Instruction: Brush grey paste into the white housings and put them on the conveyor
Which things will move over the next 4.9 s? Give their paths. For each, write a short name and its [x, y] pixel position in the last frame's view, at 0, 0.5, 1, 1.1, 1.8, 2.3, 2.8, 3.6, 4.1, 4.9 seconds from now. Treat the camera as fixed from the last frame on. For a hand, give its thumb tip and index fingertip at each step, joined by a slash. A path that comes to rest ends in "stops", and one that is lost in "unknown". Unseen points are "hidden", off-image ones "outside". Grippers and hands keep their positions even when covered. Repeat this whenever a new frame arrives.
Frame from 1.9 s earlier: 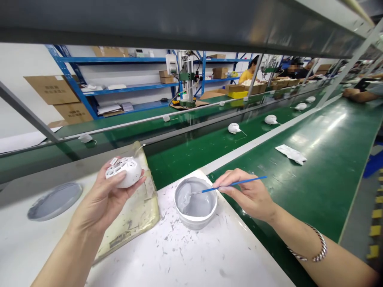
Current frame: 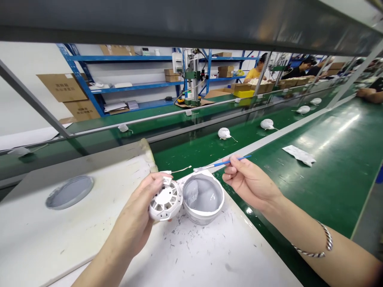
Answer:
blue-handled paintbrush: [223, 163] [224, 185] [253, 220] [261, 204] [232, 223] [244, 219] [233, 229] [232, 238] [246, 206] [260, 175]
round white housing with wires: [165, 199] [171, 206] [168, 204] [166, 205] [187, 227] [179, 215] [179, 221] [187, 237] [65, 187] hidden
left hand: [164, 176]/[169, 177] [171, 180]/[179, 183] [169, 180]/[176, 183] [163, 178]/[174, 182] [179, 213]/[189, 199] [178, 231]/[196, 194] [171, 207]/[176, 181] [194, 239]/[190, 204] [77, 188]/[76, 178] [160, 149]/[155, 145]
right hand: [230, 156]/[231, 161] [222, 185]/[226, 184] [242, 222]/[239, 232] [252, 205]/[261, 208] [200, 225]/[196, 207] [202, 214]/[205, 214] [219, 230]/[200, 221] [232, 256]/[198, 239] unknown

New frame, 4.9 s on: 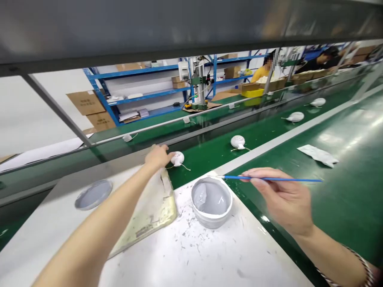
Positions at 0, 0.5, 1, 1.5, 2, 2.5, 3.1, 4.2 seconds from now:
blue-handled paintbrush: [266, 179] [246, 185] [239, 184] [233, 177] [234, 174] [222, 176] [255, 226] [249, 242]
round white housing with wires: [177, 159] [159, 151] [147, 169] [159, 182] [170, 192] [177, 201] [176, 203] [202, 244]
left hand: [170, 154]/[165, 151] [158, 145]/[161, 144] [140, 166]/[145, 161] [180, 191]/[160, 166] [186, 204]/[173, 175] [195, 214]/[184, 181] [193, 214]/[183, 181] [203, 270]/[212, 213]
right hand: [251, 181]/[248, 179] [238, 186]/[234, 189] [234, 185]/[232, 186] [239, 169]/[239, 174] [239, 168]/[242, 172] [229, 166]/[230, 172] [243, 221]/[232, 227] [242, 246]/[221, 239]

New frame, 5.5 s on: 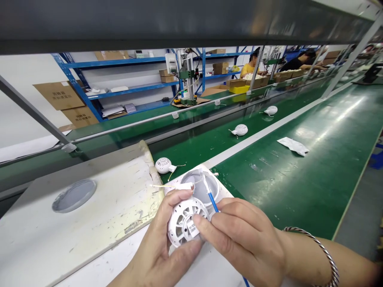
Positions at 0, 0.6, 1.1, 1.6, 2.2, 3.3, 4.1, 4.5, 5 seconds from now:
blue-handled paintbrush: [224, 227] [221, 230] [228, 200] [233, 179] [231, 170] [221, 165] [218, 165] [213, 179] [234, 223]
round white housing with wires: [188, 222] [180, 221] [62, 194] outside hidden hidden hidden hidden hidden
round white housing with wires: [163, 165] [163, 165] [163, 165] [163, 165] [163, 154] [144, 174] [156, 197] [168, 207] [168, 210]
left hand: [197, 232]/[190, 195] [186, 223]/[179, 199] [74, 192]/[65, 183] [46, 189]/[39, 185] [168, 154]/[167, 148] [157, 184]/[140, 159] [151, 176]/[159, 181] [164, 184]/[173, 189] [166, 186]/[175, 193]
right hand: [231, 242]/[198, 222] [223, 241]/[193, 227] unknown

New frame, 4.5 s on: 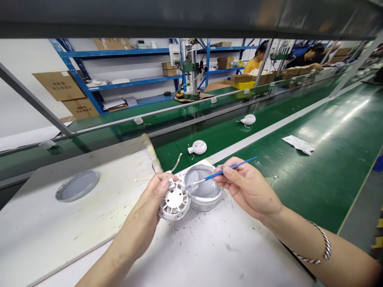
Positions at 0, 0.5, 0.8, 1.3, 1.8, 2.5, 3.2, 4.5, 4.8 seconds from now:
blue-handled paintbrush: [220, 173] [245, 218] [251, 202] [241, 215] [231, 227] [231, 224] [256, 166] [222, 165] [223, 162]
round white housing with wires: [174, 200] [174, 203] [177, 207] [197, 265] [194, 222] [144, 195] hidden hidden hidden
round white housing with wires: [199, 147] [199, 147] [199, 147] [199, 147] [199, 147] [199, 147] [199, 147] [135, 152] [148, 155]
left hand: [170, 177]/[178, 183] [172, 179]/[180, 187] [173, 181]/[183, 189] [189, 215]/[210, 231] [207, 222]/[195, 198] [142, 191]/[138, 177] unknown
right hand: [222, 166]/[224, 171] [232, 216]/[219, 225] [236, 207]/[241, 202] unknown

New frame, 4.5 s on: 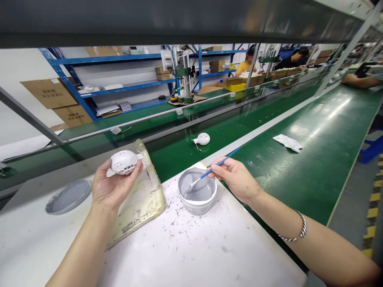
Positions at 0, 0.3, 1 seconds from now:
blue-handled paintbrush: [214, 167] [215, 165] [221, 161]
round white housing with wires: [124, 162] [135, 165] [156, 184]
left hand: [115, 159]/[124, 155] [121, 161]/[132, 154] [171, 190]/[157, 163]
right hand: [210, 165]/[211, 167] [215, 157]/[217, 164] [219, 156]/[219, 159]

